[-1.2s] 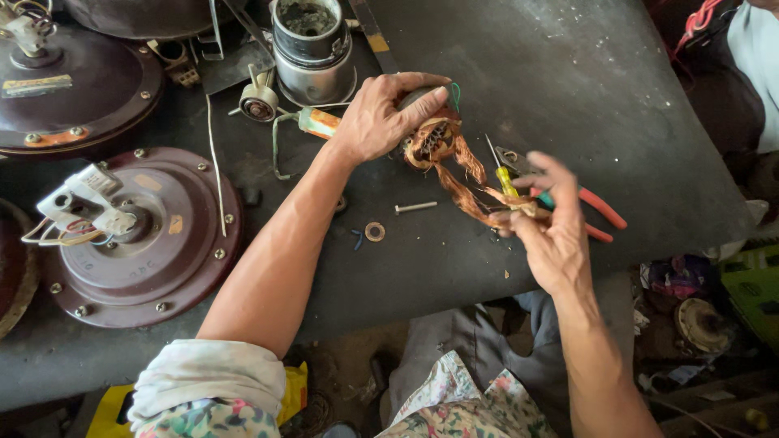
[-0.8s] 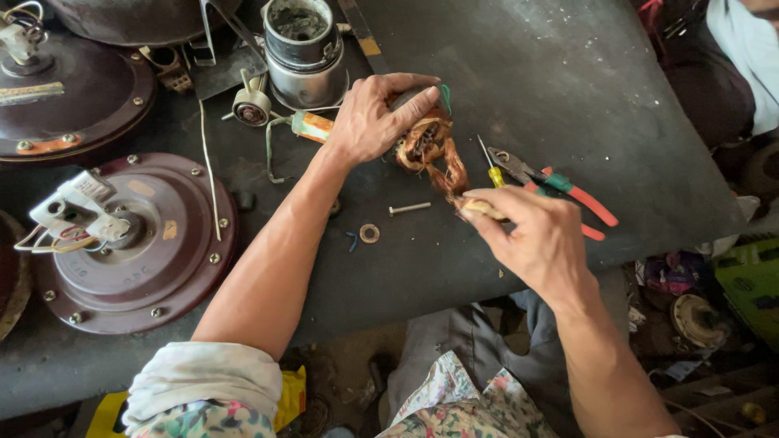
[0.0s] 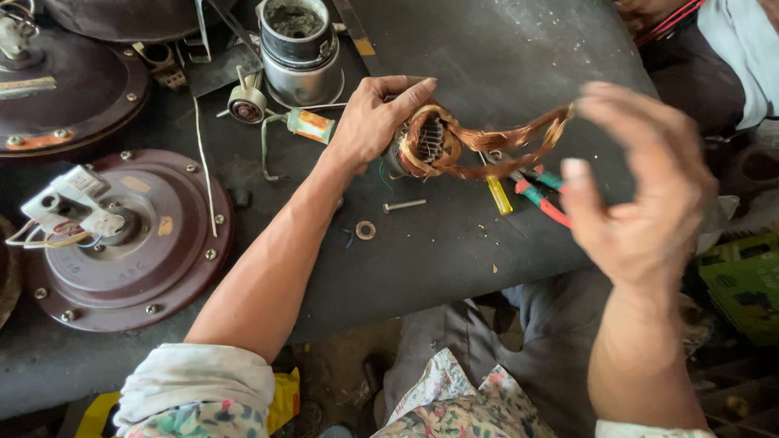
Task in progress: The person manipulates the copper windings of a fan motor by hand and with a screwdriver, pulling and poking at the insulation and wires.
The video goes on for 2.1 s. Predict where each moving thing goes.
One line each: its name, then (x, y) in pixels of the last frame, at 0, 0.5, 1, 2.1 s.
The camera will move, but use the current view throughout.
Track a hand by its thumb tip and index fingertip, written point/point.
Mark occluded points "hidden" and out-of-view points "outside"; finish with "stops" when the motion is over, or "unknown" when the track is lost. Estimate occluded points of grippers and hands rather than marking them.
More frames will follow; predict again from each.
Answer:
fan motor stator with copper windings: (422, 141) (416, 152) (418, 155) (416, 159)
left hand: (429, 86)/(429, 87) (429, 95)/(424, 106) (431, 102)/(424, 103) (434, 110)/(424, 113)
right hand: (565, 161)/(575, 112) (474, 152)/(451, 134) (463, 137)/(471, 165) (457, 167)/(465, 159)

